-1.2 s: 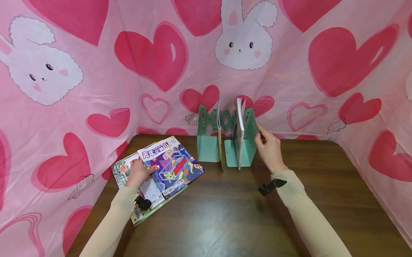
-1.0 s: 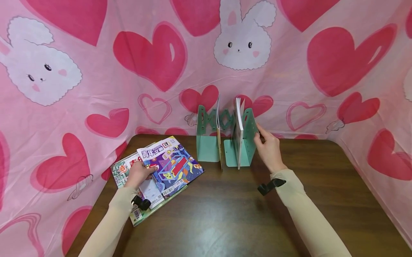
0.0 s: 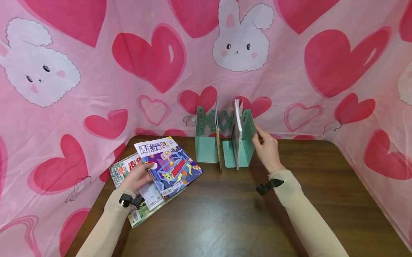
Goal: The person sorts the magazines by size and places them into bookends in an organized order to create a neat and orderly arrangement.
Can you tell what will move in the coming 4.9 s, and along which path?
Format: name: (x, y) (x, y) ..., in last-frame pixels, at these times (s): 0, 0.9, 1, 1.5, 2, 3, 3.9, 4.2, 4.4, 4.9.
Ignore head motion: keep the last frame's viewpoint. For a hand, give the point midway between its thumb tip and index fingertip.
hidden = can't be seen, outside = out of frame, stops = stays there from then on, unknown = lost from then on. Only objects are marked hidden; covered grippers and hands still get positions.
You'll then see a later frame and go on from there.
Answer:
purple illustrated magazine: (169, 166) (167, 161) (166, 160) (165, 156) (169, 154) (191, 162) (209, 164) (210, 165) (208, 164) (215, 159)
left hand: (151, 159) (151, 155) (151, 154) (152, 152) (159, 152) (180, 162) (199, 167) (202, 167) (201, 167) (208, 166)

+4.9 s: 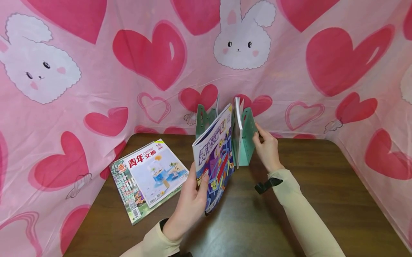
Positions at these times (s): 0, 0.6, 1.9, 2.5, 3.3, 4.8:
purple illustrated magazine: (216, 157) (223, 148) (229, 130) (232, 128) (230, 127) (222, 128)
left hand: (209, 164) (217, 160) (226, 146) (231, 141) (229, 137) (230, 145)

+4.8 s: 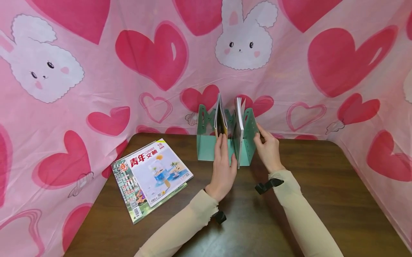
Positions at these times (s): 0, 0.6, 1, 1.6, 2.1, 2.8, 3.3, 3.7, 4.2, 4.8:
left hand: (231, 145) (227, 151) (224, 154) (224, 151) (223, 151) (203, 156) (175, 158) (154, 161) (140, 169) (138, 171)

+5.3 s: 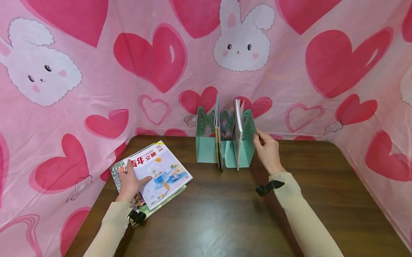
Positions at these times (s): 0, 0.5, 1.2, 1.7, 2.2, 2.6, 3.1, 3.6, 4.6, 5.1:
white magazine with red title: (158, 174) (158, 174) (158, 171) (159, 173) (159, 168) (159, 163) (161, 158) (166, 156) (186, 160) (199, 162)
left hand: (136, 170) (140, 173) (138, 166) (142, 167) (143, 161) (146, 160) (150, 159) (156, 161) (175, 172) (187, 176)

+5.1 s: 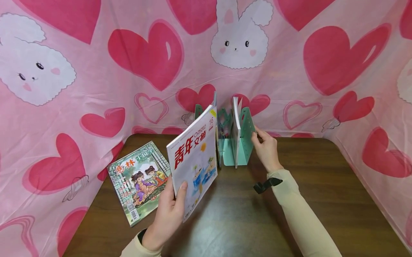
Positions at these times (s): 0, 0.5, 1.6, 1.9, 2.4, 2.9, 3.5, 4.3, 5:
white magazine with red title: (196, 162) (205, 159) (219, 142) (222, 134) (225, 128) (228, 127) stops
left hand: (185, 175) (195, 174) (213, 156) (218, 152) (222, 146) (226, 144) (229, 137) stops

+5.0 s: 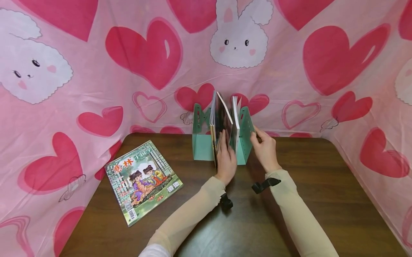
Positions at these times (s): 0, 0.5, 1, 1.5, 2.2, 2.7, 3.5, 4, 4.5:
white magazine with red title: (229, 125) (225, 124) (219, 124) (214, 126) (216, 129) stops
left hand: (228, 137) (228, 137) (229, 141) (226, 145) (217, 149) (217, 149) (209, 157) (179, 160) (147, 165)

